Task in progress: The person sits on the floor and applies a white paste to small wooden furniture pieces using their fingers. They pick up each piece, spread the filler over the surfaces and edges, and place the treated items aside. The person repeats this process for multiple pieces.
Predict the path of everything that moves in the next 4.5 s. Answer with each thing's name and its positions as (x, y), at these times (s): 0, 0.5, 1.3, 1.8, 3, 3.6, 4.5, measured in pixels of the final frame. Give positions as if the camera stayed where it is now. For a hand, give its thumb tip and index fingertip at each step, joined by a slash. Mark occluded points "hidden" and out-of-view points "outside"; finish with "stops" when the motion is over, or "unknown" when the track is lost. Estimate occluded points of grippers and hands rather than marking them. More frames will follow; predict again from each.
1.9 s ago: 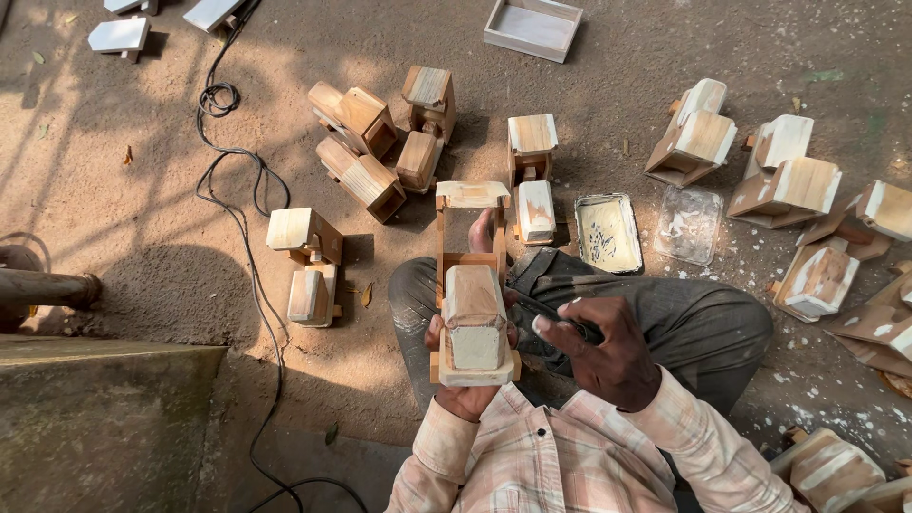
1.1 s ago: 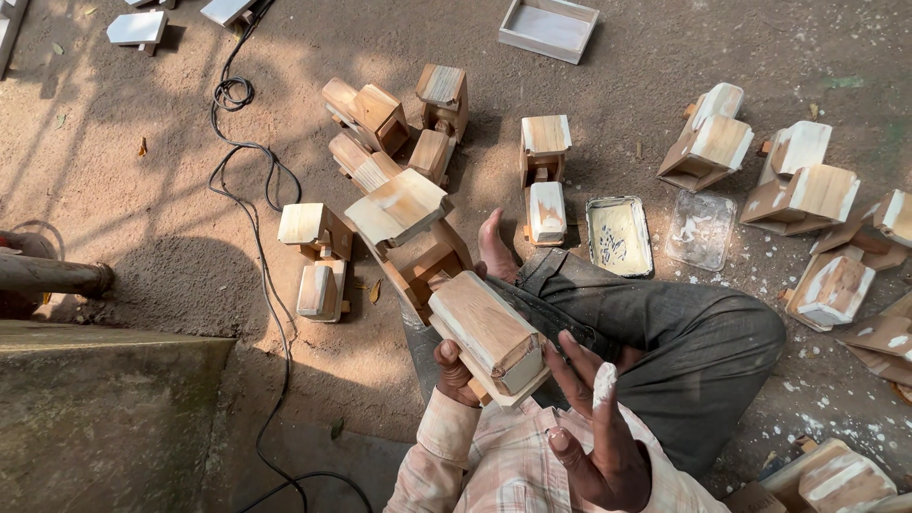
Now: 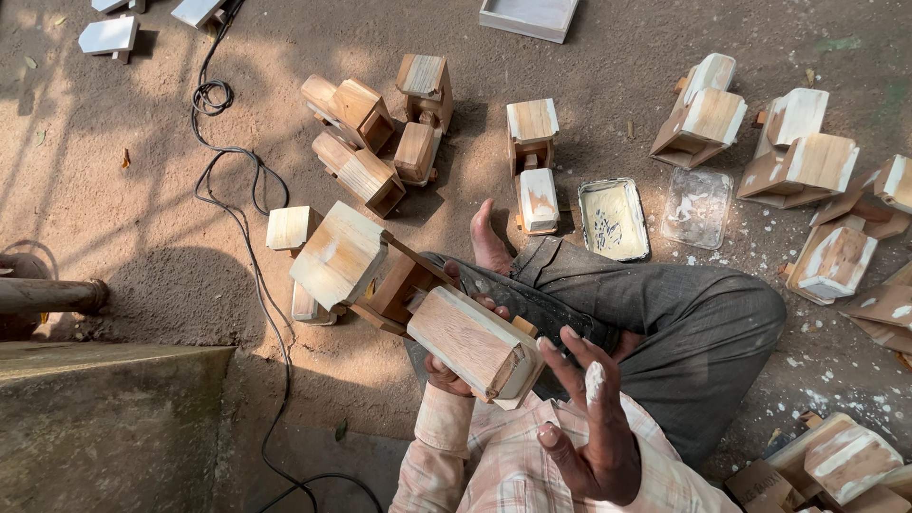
wooden toy truck body: (410, 299) (400, 308) (385, 307) (378, 307) (360, 372) stops
left hand: (443, 362)/(453, 265) (423, 329)/(443, 278) (411, 296)/(423, 264) (405, 293)/(413, 270) (393, 333)/(405, 299) (394, 350)/(412, 312) (397, 351)/(422, 315)
right hand: (550, 424)/(593, 357) (610, 259)/(625, 226) (614, 211)/(595, 178) (617, 206)/(600, 186) (519, 417)/(506, 381) (515, 439)/(505, 402) (517, 417)/(510, 376)

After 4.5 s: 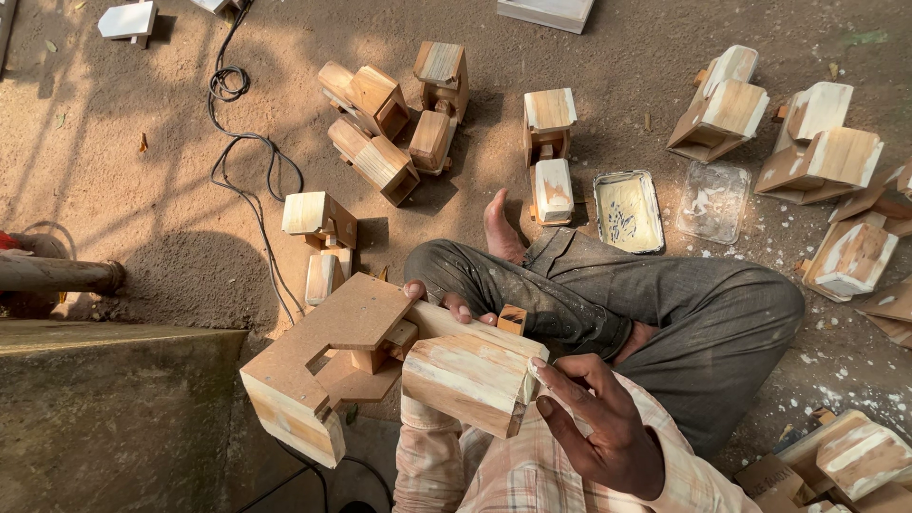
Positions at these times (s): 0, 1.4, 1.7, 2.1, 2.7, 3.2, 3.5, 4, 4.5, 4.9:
wooden toy truck body: (389, 365) (393, 361) (390, 362) (399, 358) (404, 349) (407, 345) (408, 340) (424, 304) (430, 279) (428, 275)
left hand: (423, 339)/(447, 305) (419, 321)/(448, 288) (418, 319)/(449, 286) (418, 312)/(450, 279) (419, 307)/(452, 275) (417, 303)/(454, 271) (416, 298)/(453, 266) (455, 342)/(458, 263) (471, 343)/(459, 266) (467, 332)/(459, 281)
right hand: (542, 407)/(536, 365) (533, 421)/(538, 357) (534, 442)/(534, 361) (540, 487)/(534, 406) (527, 443)/(533, 372) (537, 431)/(549, 367) (549, 422)/(559, 367) (538, 413)/(546, 353) (575, 395)/(580, 354) (638, 222)/(647, 193)

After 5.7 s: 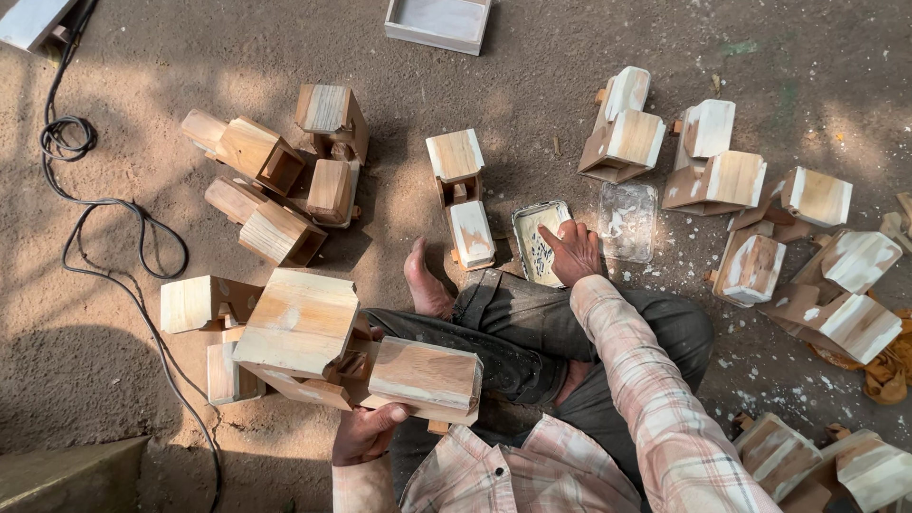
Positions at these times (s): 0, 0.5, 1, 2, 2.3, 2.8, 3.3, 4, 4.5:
wooden toy truck body: (353, 353) (367, 352) (363, 364) (360, 366) (359, 369) (364, 368) (370, 381) (386, 343) (391, 344)
left hand: (403, 405)/(394, 355) (405, 407)/(392, 345) (411, 428)/(375, 344) (407, 426)/(392, 364) (405, 430)/(385, 365) (411, 439)/(393, 362) (417, 451)/(383, 354) (410, 409)/(413, 370) (413, 409)/(412, 368)
right hand: (555, 243)/(528, 214) (541, 274)/(534, 250) (518, 413)/(505, 409) (535, 429)/(516, 430) (525, 434)/(517, 433) (514, 437)/(511, 430) (507, 483)/(500, 480) (527, 500)/(517, 434) (528, 484)/(512, 423)

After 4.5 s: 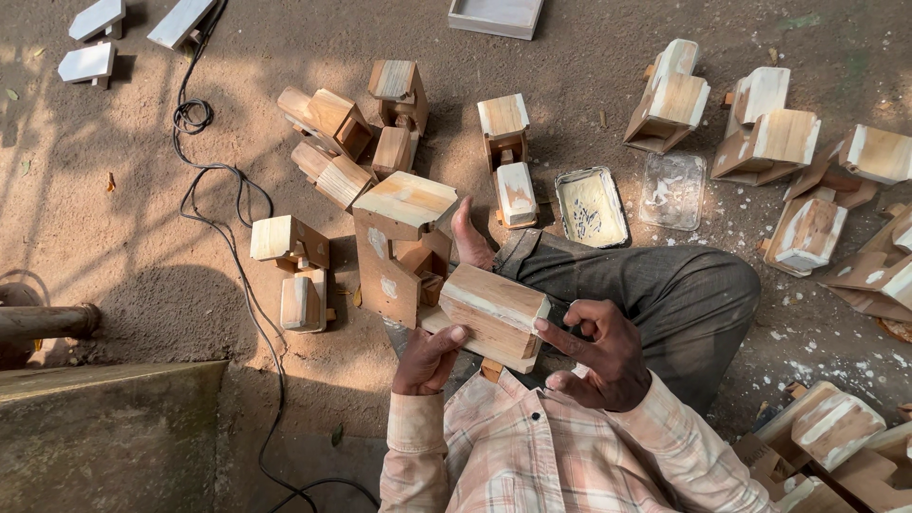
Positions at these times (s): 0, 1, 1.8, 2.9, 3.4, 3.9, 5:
wooden toy truck body: (439, 278) (459, 263) stops
left hand: (456, 335)/(457, 305) (458, 302)/(464, 285) (461, 296)/(465, 286) (458, 294)/(464, 287) (459, 295)/(463, 288) (455, 294)/(467, 281) (461, 292)/(472, 289)
right hand: (553, 378)/(542, 325) (538, 386)/(534, 331) (545, 361)/(543, 315) (536, 351)/(541, 297) (543, 346)/(548, 282) (539, 367)/(530, 319) (536, 368)/(524, 323)

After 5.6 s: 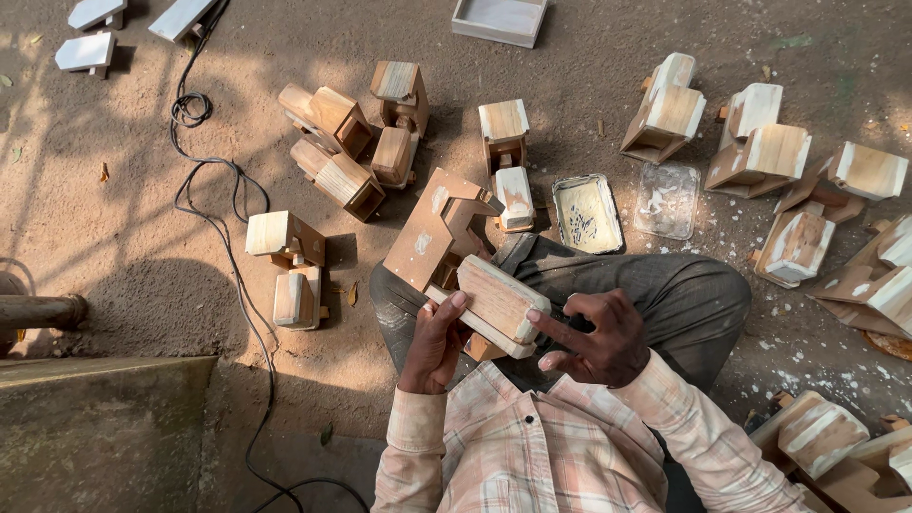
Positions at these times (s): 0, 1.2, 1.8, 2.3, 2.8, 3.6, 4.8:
left hand: (458, 296)/(468, 288) (456, 294)/(472, 284) (441, 296)/(457, 287) (438, 298)/(447, 287) (440, 294)/(453, 289) (445, 291)/(459, 282) (447, 295)/(461, 284)
right hand: (540, 368)/(532, 313) (543, 358)/(533, 313) (602, 227)/(598, 202) (597, 221)/(568, 193) (587, 222)/(556, 203) (572, 295)/(558, 292) (560, 313)/(533, 301)

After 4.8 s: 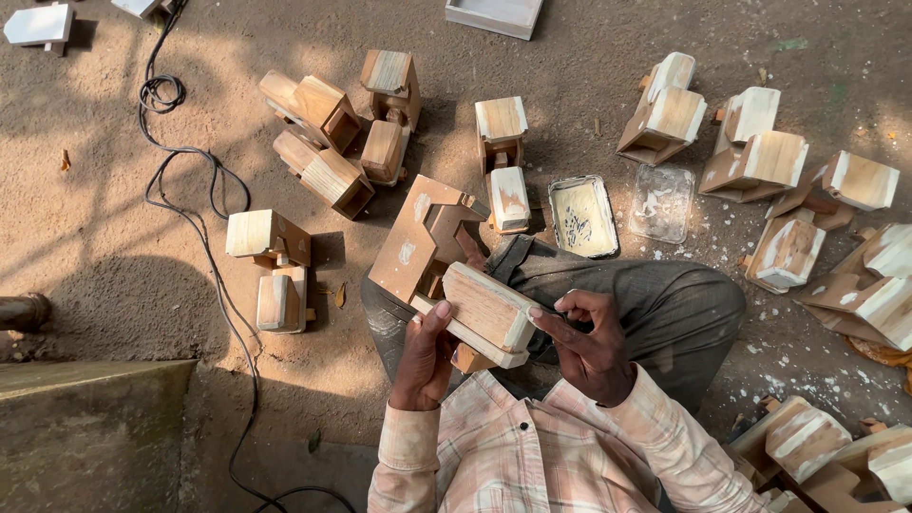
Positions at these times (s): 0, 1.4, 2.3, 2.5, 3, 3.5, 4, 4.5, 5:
left hand: (444, 305)/(457, 290) (437, 310)/(447, 291) (430, 302)/(434, 289) (431, 301)/(436, 287) (449, 304)/(456, 293) stops
right hand: (561, 324)/(535, 314) (595, 223)/(575, 199) (581, 220)/(555, 203) (574, 214)/(564, 190) (572, 310)/(554, 317) (562, 317)/(518, 351) (561, 310)/(523, 354) (569, 317)/(532, 364) (568, 319)/(529, 357)

